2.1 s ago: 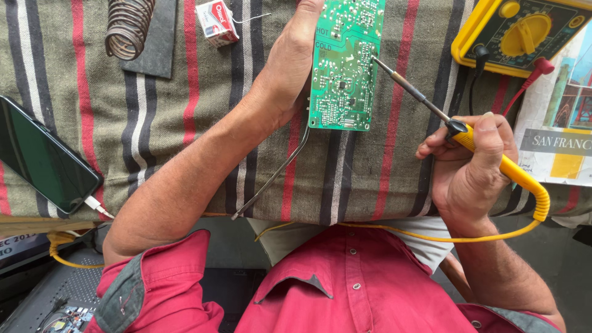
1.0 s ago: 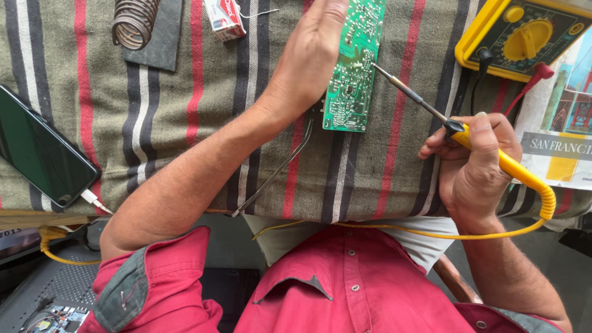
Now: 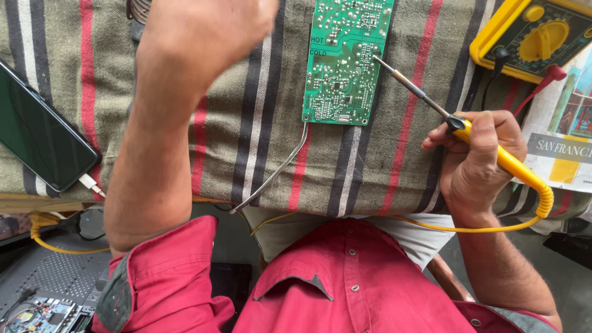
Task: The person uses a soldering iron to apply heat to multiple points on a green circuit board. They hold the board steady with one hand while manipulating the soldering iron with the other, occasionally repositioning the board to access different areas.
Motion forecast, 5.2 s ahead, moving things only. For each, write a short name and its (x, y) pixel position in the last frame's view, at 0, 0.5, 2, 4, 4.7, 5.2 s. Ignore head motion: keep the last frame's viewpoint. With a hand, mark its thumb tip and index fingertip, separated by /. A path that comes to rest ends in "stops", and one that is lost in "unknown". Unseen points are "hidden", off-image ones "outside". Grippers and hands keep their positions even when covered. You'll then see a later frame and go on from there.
yellow soldering iron: (464, 130) (461, 130) (460, 131) (455, 133) (453, 136) (443, 145)
left hand: outside/(231, 15) (362, 45)/(354, 39) (362, 53)/(360, 45) (299, 14)/(298, 22) (318, 22)/(321, 31) (318, 28)/(320, 38)
right hand: (488, 117)/(469, 127) (486, 123)/(468, 133) (484, 125)/(465, 130) (481, 127)/(462, 134) (475, 126)/(455, 133) (455, 138)/(445, 142)

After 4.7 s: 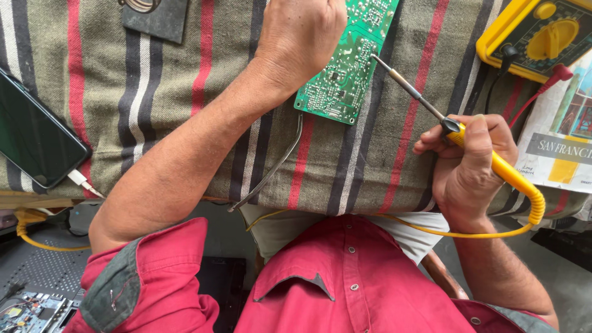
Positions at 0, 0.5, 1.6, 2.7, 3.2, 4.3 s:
yellow soldering iron: (457, 132) (448, 141) (455, 134) (466, 126) (467, 125) (461, 145)
right hand: (480, 122)/(459, 129) (460, 134)/(449, 138) (473, 124)/(459, 132) (488, 120)/(472, 131) (491, 120)/(477, 129) (460, 133)/(462, 129)

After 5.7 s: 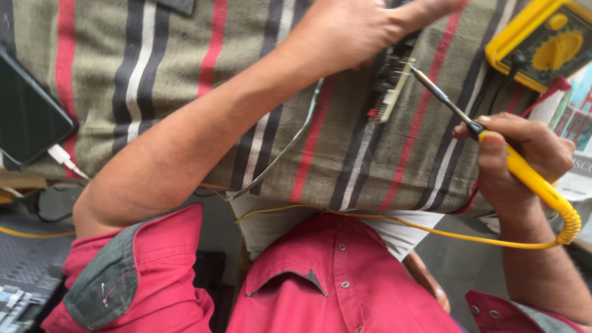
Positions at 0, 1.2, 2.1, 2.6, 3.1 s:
green circuit board: (396, 63) (449, 70) (370, 48) (356, 45) (355, 46)
yellow soldering iron: (487, 138) (523, 136) (489, 154) (463, 147) (462, 145)
left hand: (438, 2)/(396, 19) outside outside/(376, 13) outside/(341, 16) outside/(337, 21)
right hand: (484, 134)/(488, 131) (531, 124)/(518, 120) (490, 145)/(487, 139) (445, 147)/(464, 131) (443, 144)/(463, 128)

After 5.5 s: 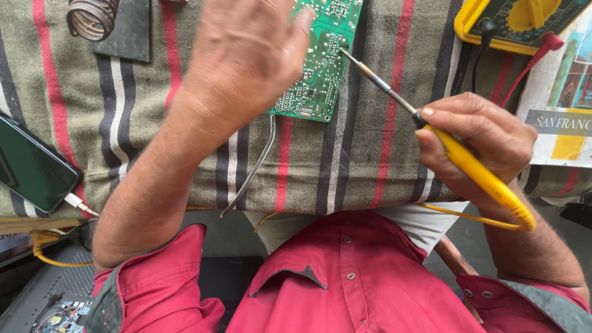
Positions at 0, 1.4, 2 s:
green circuit board: (320, 52) (332, 53) (334, 52)
yellow soldering iron: (437, 131) (500, 108) (501, 124)
left hand: (302, 19)/(294, 9) (330, 67)/(327, 40) (330, 68)/(328, 43)
right hand: (418, 131)/(431, 115) (521, 100)/(503, 113) (518, 118)/(500, 128)

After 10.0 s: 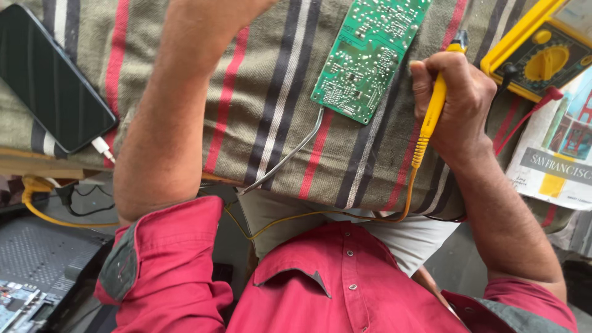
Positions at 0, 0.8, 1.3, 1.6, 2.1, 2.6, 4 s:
green circuit board: (373, 50) (373, 50) (373, 50) (373, 50) (411, 9) (452, 7) (470, 28)
yellow soldering iron: (441, 85) (448, 81) (452, 78) (455, 75) (524, 57) (583, 50) (576, 44)

